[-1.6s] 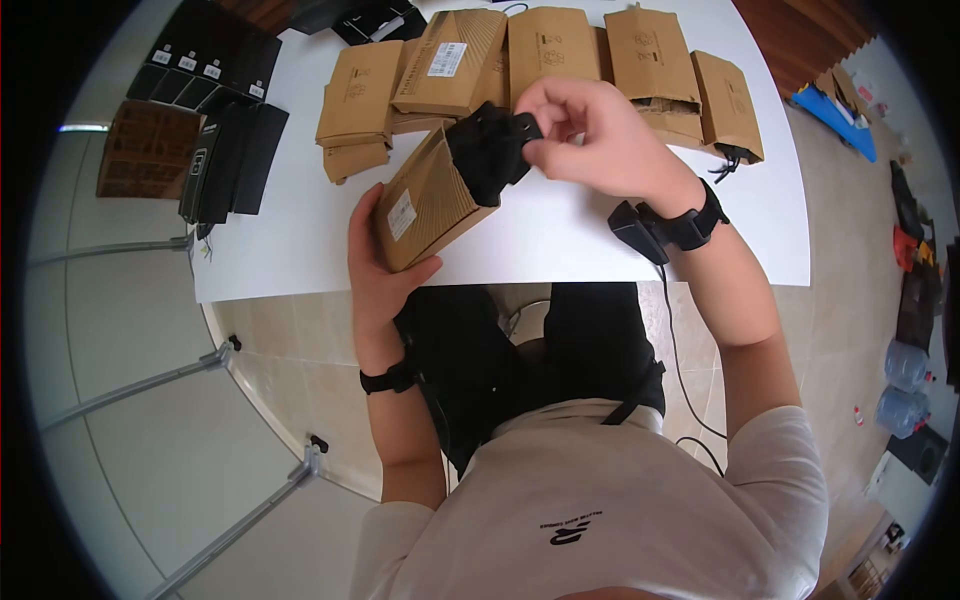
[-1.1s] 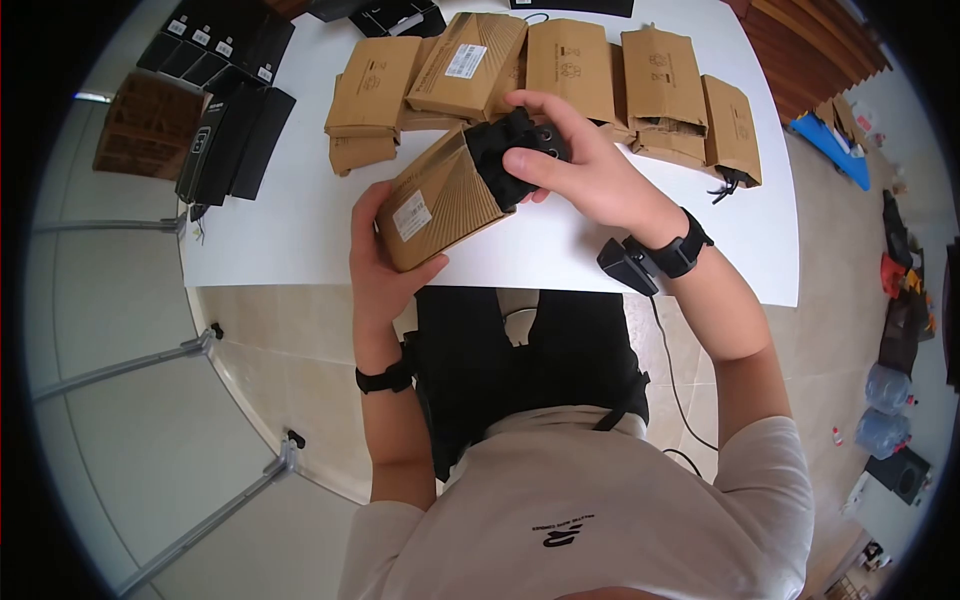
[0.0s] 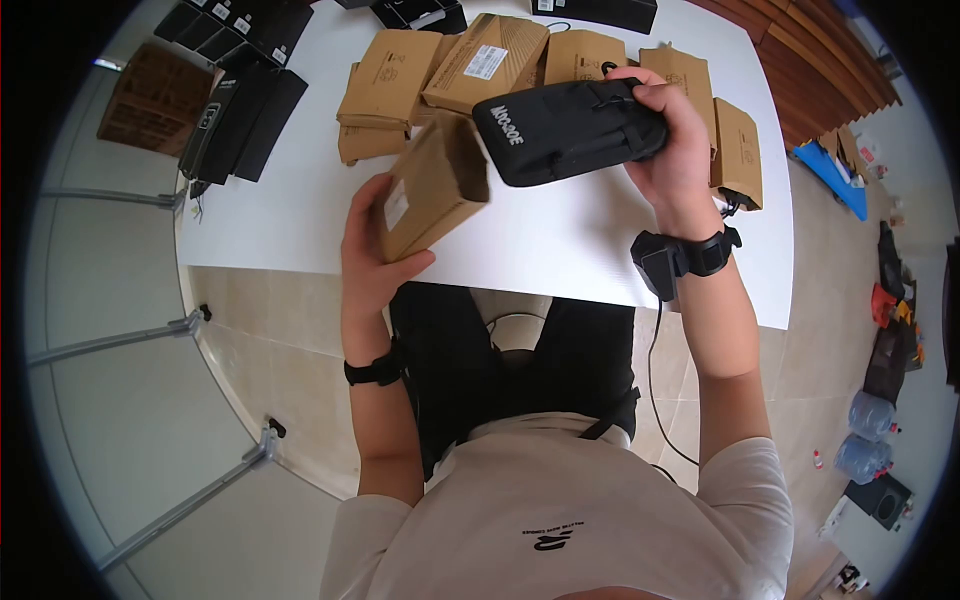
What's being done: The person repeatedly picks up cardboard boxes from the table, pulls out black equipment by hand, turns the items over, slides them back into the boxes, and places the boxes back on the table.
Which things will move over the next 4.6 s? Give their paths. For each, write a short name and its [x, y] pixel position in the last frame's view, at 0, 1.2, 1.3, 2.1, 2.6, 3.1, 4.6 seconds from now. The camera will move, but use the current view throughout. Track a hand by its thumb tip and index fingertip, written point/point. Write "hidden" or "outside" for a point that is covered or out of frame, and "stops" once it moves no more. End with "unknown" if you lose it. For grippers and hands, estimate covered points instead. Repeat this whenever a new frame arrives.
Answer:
brown cardboard box with white label: [430, 189] [446, 200] [443, 201] [430, 196] [429, 195] [448, 204] [389, 197]
black fabric pouch: [570, 130] [505, 176] [504, 180] [467, 171] [467, 174] [491, 190] [412, 160]
left hand: [433, 254]/[386, 175] [446, 256]/[400, 178] [448, 258]/[405, 180] [437, 257]/[392, 179] [434, 260]/[395, 178] [448, 266]/[412, 181] [404, 259]/[359, 195]
right hand: [643, 87]/[609, 72] [522, 180]/[511, 155] [515, 190]/[505, 168] [529, 156]/[518, 118] [516, 215]/[500, 154] [510, 194]/[509, 187] [527, 203]/[512, 190]

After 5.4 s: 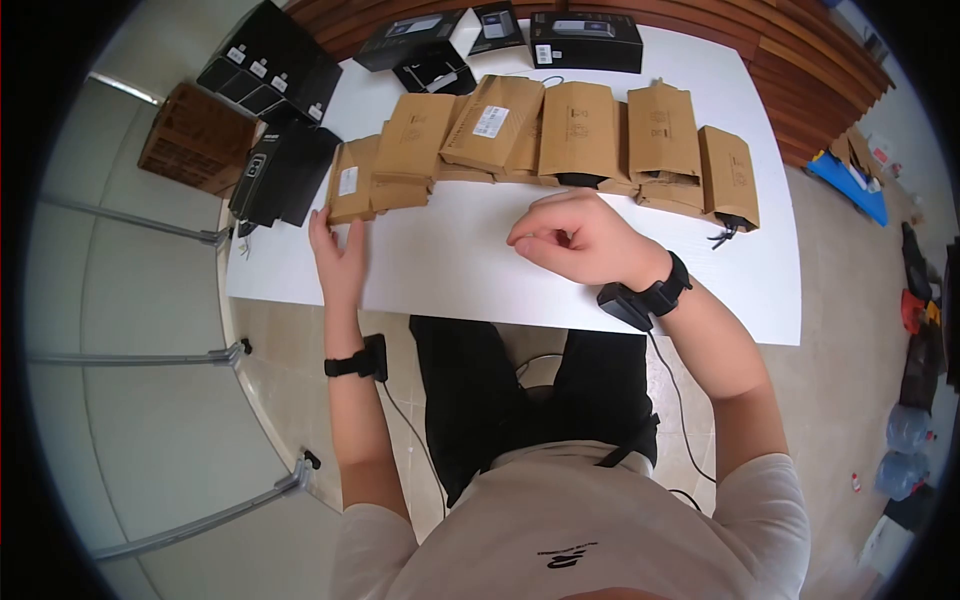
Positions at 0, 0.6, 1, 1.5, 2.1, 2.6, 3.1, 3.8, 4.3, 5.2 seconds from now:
brown cardboard box with recycling marks: [729, 175] [729, 175] [729, 175] [728, 176] [761, 229] [533, 306] [509, 269] [507, 261] [503, 260] [497, 249]
black fabric pouch: [730, 223] [730, 223] [730, 223] [723, 239] [671, 289] [602, 350] [581, 279] [586, 266] [598, 264] [608, 252]
left hand: [353, 222]/[325, 208] [359, 242]/[337, 229] [357, 243]/[344, 231] [355, 245]/[344, 234] [353, 257]/[341, 245] [494, 285]/[506, 240] [468, 265]/[470, 223] [467, 267]/[459, 221] [466, 272]/[455, 223] [451, 258]/[450, 219]
right hand: [528, 246]/[519, 244] [705, 130]/[704, 125] [730, 205]/[757, 183] [716, 210]/[758, 182] [754, 275]/[791, 228] [575, 367]/[555, 279] [567, 302]/[559, 249] [597, 266]/[595, 237] [610, 260]/[611, 232] [649, 250]/[651, 226]

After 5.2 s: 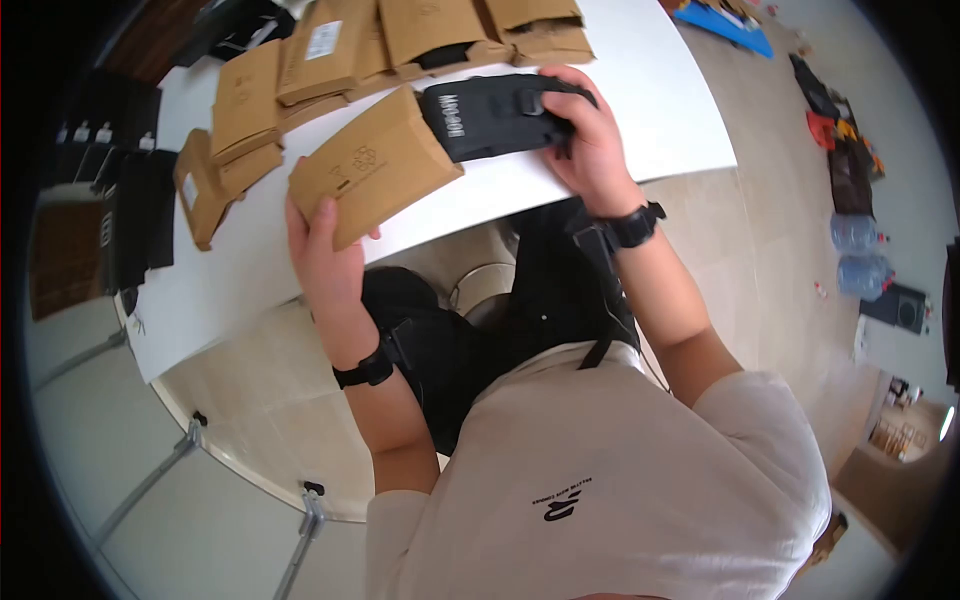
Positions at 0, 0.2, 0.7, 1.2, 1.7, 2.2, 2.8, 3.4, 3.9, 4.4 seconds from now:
brown cardboard box with recycling marks: [374, 167] [380, 170] [387, 170] [380, 168] [387, 178] [391, 184] [380, 170] [381, 170] [374, 169] [391, 179]
left hand: [325, 199]/[310, 160] [334, 197]/[314, 159] [341, 197]/[311, 160] [330, 198]/[310, 160] [338, 207]/[301, 157] [382, 229]/[315, 160] [353, 222]/[311, 157] [341, 220]/[321, 165] [333, 225]/[313, 164] [365, 230]/[316, 166]
right hand: [551, 97]/[543, 74] [537, 108]/[533, 78] [565, 94]/[547, 74] [554, 92]/[538, 73] [530, 108]/[524, 84] [533, 97]/[519, 84] [542, 79]/[516, 83] [546, 77]/[522, 76] [547, 78]/[524, 79] [539, 82]/[521, 80]

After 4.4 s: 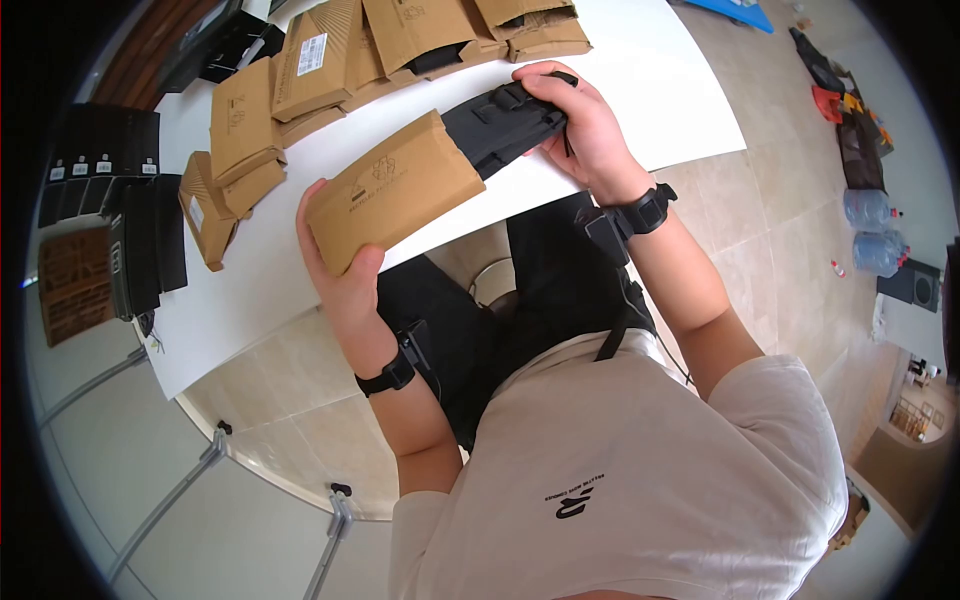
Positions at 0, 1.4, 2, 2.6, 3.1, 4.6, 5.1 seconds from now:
brown cardboard box with recycling marks: [394, 190] [372, 174] [370, 172] [364, 175] [352, 189] [394, 212] [389, 222]
black fabric pouch: [502, 124] [497, 95] [496, 93] [486, 101] [479, 120] [488, 129] [478, 145]
left hand: [372, 245]/[318, 182] [349, 224]/[324, 176] [347, 222]/[326, 176] [347, 221]/[319, 181] [344, 211]/[302, 189] [421, 219]/[401, 175] [419, 226]/[399, 186]
right hand: [536, 79]/[518, 78] [553, 76]/[522, 86] [555, 92]/[521, 85] [541, 103]/[523, 88] [523, 125]/[521, 105] [513, 133]/[514, 99] [506, 163]/[506, 108]

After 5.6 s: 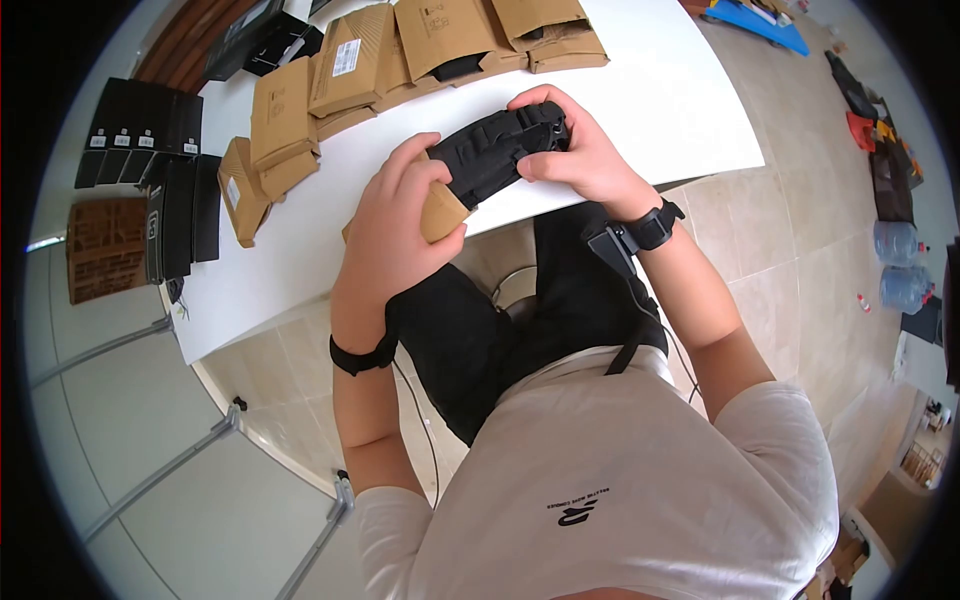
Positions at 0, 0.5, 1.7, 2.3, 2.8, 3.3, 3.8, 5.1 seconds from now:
brown cardboard box with recycling marks: [420, 211] [447, 204] [451, 179] [383, 183] [386, 180] [385, 179] [414, 175] [423, 186]
black fabric pouch: [497, 151] [507, 139] [515, 117] [508, 168] [502, 158] [471, 134] [471, 140] hidden
left hand: [454, 223]/[445, 178] [470, 218]/[467, 114] [476, 204]/[469, 99] [442, 202]/[446, 120] [448, 202]/[449, 106] [436, 188]/[428, 113] [464, 187]/[455, 107] [419, 221]/[386, 179]
right hand: [522, 169]/[508, 111] [531, 138]/[517, 102] [549, 113]/[530, 83] [485, 132]/[466, 125] [464, 131]/[444, 129] [486, 124]/[489, 115] [487, 134]/[479, 119] [481, 207]/[462, 136]

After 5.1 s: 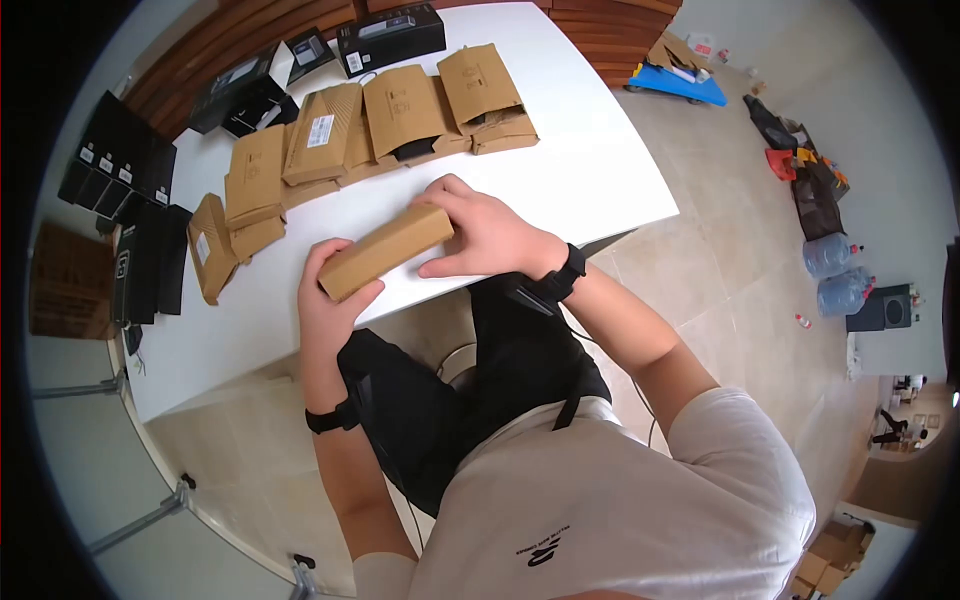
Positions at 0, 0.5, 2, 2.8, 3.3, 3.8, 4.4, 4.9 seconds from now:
brown cardboard box with recycling marks: [386, 250] [537, 128] stops
brown cardboard box with recycling marks: [480, 85] [480, 85] [504, 73] [377, 240] [361, 233] [378, 239] [371, 233] [350, 224]
left hand: [379, 284]/[350, 246] [383, 285]/[362, 237] [368, 263]/[361, 236] [331, 253]/[323, 217] [315, 245]/[311, 215] [333, 247]/[318, 207] [326, 250]/[313, 212] [307, 250]/[291, 219]
right hand: [433, 270]/[418, 208] [554, 171]/[568, 125] [554, 90]/[553, 92] [431, 210]/[411, 206] [426, 218]/[418, 205] [436, 249]/[411, 228] [435, 234]/[431, 227] [438, 207]/[425, 194]

